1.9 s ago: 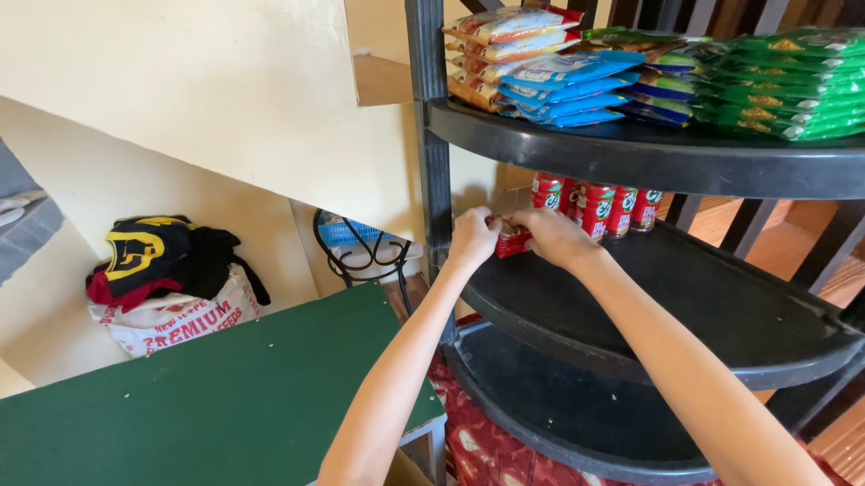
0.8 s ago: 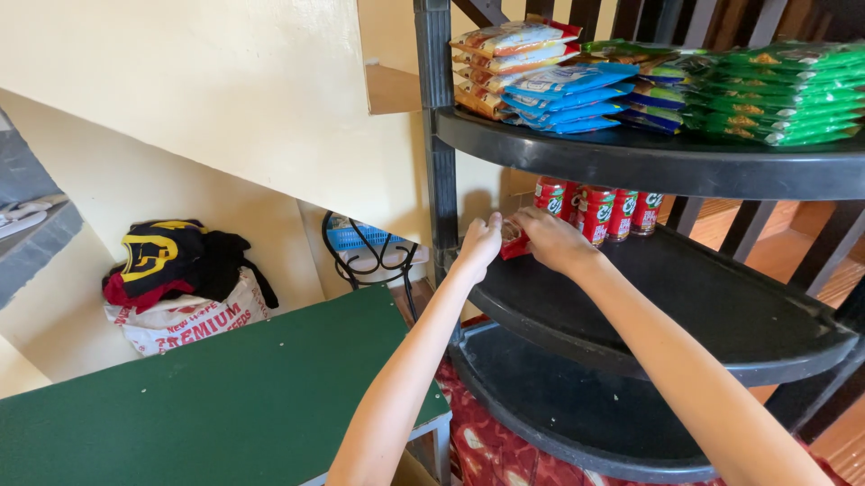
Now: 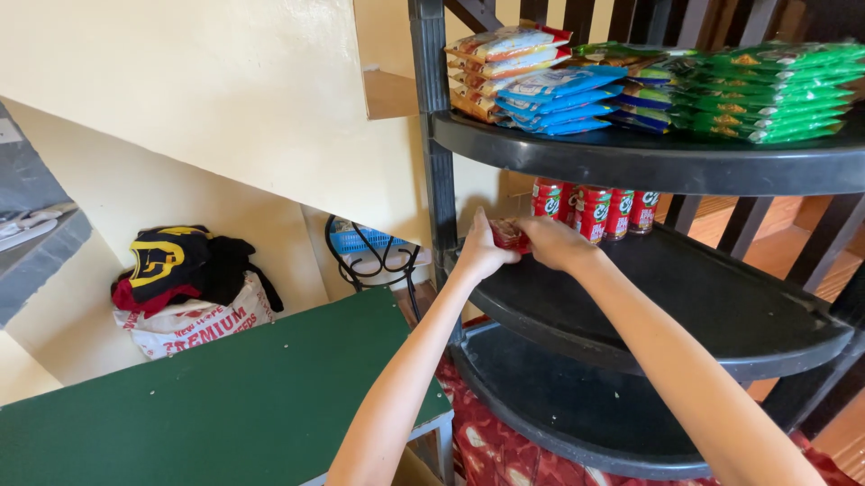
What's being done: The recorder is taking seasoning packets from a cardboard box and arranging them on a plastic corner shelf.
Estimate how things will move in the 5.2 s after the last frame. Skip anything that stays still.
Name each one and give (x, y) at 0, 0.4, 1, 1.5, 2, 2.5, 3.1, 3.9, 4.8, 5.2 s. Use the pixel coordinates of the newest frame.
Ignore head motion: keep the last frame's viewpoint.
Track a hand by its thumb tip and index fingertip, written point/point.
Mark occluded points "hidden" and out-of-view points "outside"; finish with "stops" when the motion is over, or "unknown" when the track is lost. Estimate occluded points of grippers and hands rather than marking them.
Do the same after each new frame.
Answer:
left hand: (518, 246)/(479, 211) (511, 263)/(476, 210) (508, 261)/(482, 221) (507, 258)/(499, 229) (504, 250)/(499, 239) (512, 259)/(508, 235) (506, 239)/(486, 220) (503, 233)/(487, 220) (510, 242)/(498, 223) (509, 241)/(497, 222)
right hand: (535, 243)/(516, 225) (536, 247)/(515, 228) (534, 247)/(514, 227) (530, 244)/(506, 225) (532, 250)/(503, 224) (539, 244)/(517, 228) (556, 226)/(549, 219) (551, 254)/(541, 238) (546, 256)/(523, 222) (546, 256)/(521, 219)

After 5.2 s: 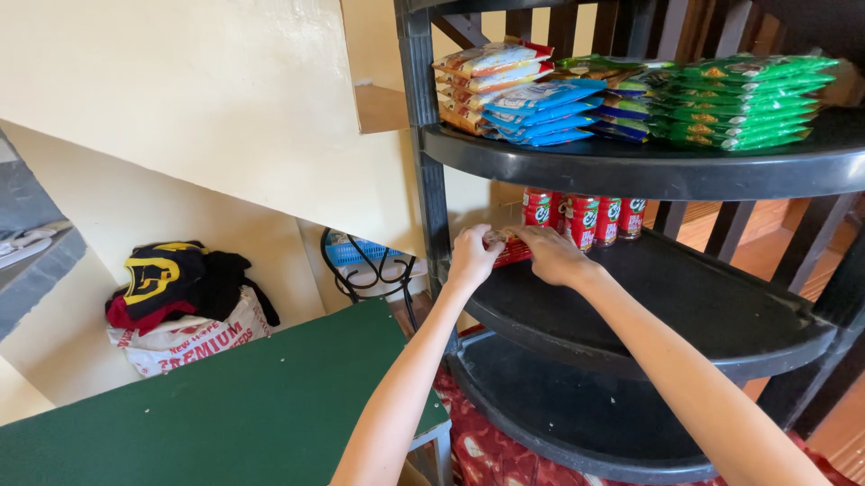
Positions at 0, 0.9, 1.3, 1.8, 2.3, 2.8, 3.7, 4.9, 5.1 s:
stack of red seasoning packets: (512, 248) (512, 244) (510, 271) (510, 271) (510, 271) hidden hidden hidden hidden
left hand: (502, 245)/(489, 227) (501, 251)/(492, 232) (503, 240)/(500, 233) (497, 326)/(497, 323) (475, 468)/(474, 462) outside outside outside outside
right hand: (539, 259)/(514, 223) (540, 253)/(514, 217) (520, 246)/(516, 229) (510, 343)/(516, 339) outside/(483, 481) outside outside outside outside

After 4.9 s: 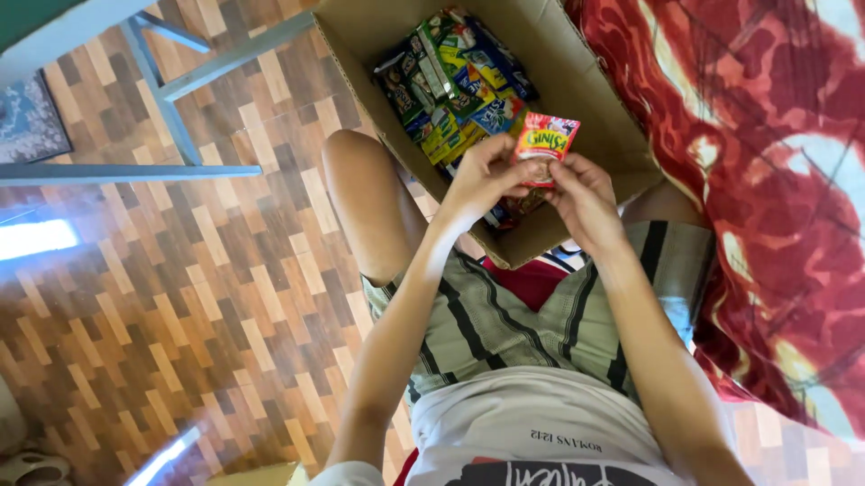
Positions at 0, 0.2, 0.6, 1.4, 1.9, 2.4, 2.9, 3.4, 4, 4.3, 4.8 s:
red Ginisa seasoning packet: (542, 149) (526, 154) (530, 161) (537, 154) (536, 158) (529, 172) (524, 179) (529, 185) (527, 179) (527, 182) (528, 170)
left hand: (532, 164)/(528, 157) (523, 160)/(516, 161) (530, 169)/(530, 165) (518, 165)/(518, 161) (529, 170)/(533, 172) (521, 163)/(514, 170) (522, 158)/(513, 168) (522, 168)/(522, 174) (524, 172)/(526, 166) (524, 165)/(528, 167) (519, 176)/(522, 164)
right hand: (560, 164)/(554, 156) (546, 165)/(535, 166) (539, 167)/(529, 168) (551, 162)/(540, 159) (549, 162)/(537, 167) (530, 180)/(522, 174) (538, 167)/(526, 165) (540, 168)/(530, 167) (552, 156)/(534, 166) (547, 160)/(534, 168) (532, 171)/(525, 164)

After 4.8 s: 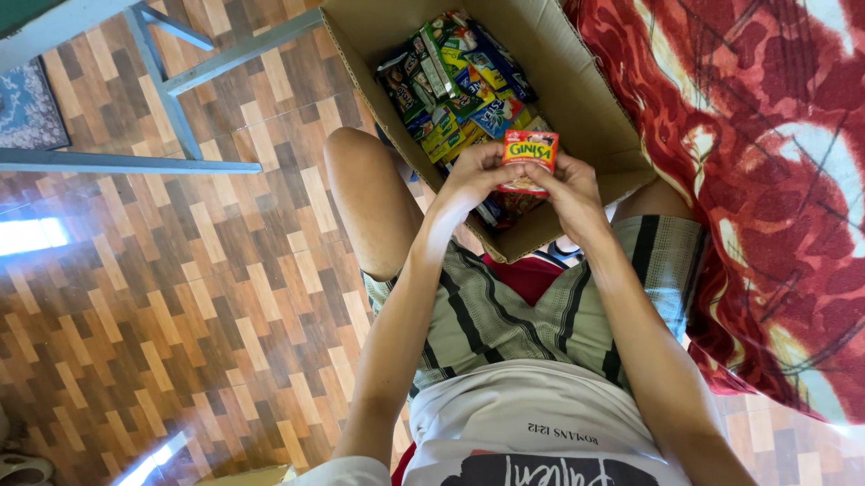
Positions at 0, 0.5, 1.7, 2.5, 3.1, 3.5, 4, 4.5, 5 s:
red Ginisa seasoning packet: (528, 162) (532, 153) (543, 146) (538, 149) (532, 159) (530, 162) (535, 168) (523, 159) (526, 167)
left hand: (520, 169)/(522, 157) (520, 166)/(517, 171) (520, 161)/(521, 166) (516, 155)/(512, 164) (525, 144)/(525, 154) (523, 144)/(523, 142) (530, 165)/(530, 153) (521, 160)/(509, 128) (508, 183)/(516, 148)
right hand: (532, 163)/(526, 156) (529, 169)/(524, 154) (536, 165)/(535, 149) (534, 168)/(533, 151) (540, 162)/(533, 161) (544, 162)/(542, 158) (542, 163)/(538, 163) (537, 172)/(556, 140) (545, 186)/(550, 144)

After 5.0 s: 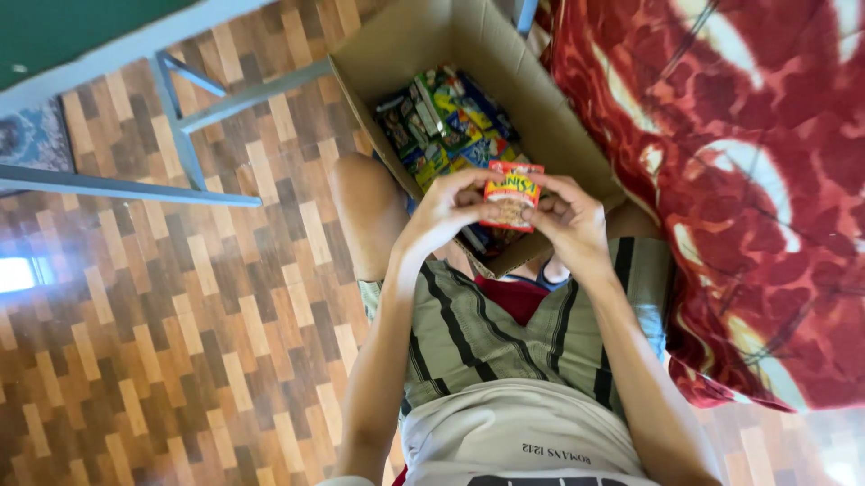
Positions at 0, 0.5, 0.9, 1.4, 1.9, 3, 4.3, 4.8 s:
red Ginisa seasoning packet: (511, 196) (521, 237) (574, 255) outside hidden outside outside outside
left hand: (495, 210)/(501, 179) (497, 244)/(504, 216) (541, 254)/(550, 227) (775, 95)/(786, 54) unknown
right hand: (527, 212)/(530, 176) (543, 259)/(546, 222) (599, 291)/(606, 241) outside unknown

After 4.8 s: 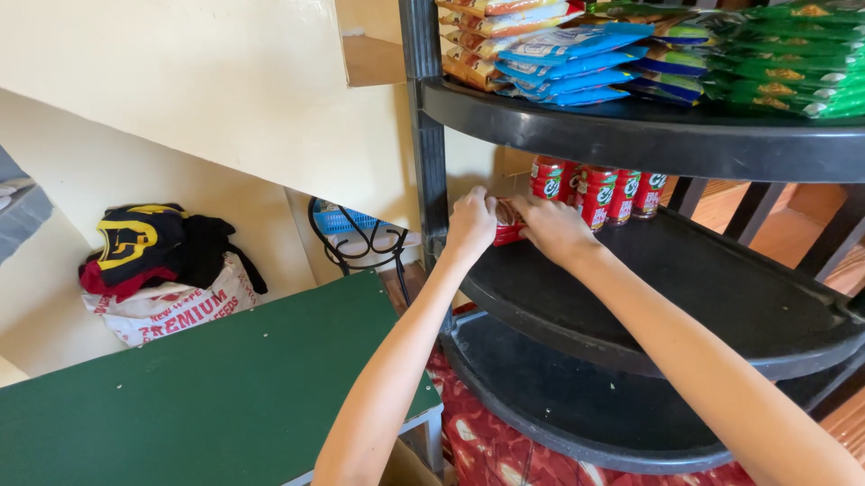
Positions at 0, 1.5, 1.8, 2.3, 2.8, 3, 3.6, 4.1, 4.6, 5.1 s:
stack of red seasoning packets: (508, 229) (516, 223) (521, 224) (522, 225) (525, 225) (528, 226) (525, 224) (522, 224) (513, 236) (513, 236)
left hand: (491, 194)/(487, 194) (487, 196)/(479, 205) (496, 189)/(508, 199) (497, 191)/(509, 201) (524, 243)/(490, 187) (526, 247)/(494, 191) (527, 243)/(501, 198) (523, 244)/(501, 185) (527, 273)/(524, 267) (511, 456)/(505, 451)
right hand: (523, 233)/(520, 211) (543, 240)/(547, 210) (537, 237)/(543, 201) (540, 235)/(543, 202) (543, 230)/(551, 200) (542, 231)/(549, 210) (543, 222)/(549, 212) (542, 224)/(551, 212) (533, 281)/(540, 278) (517, 469)/(526, 463)

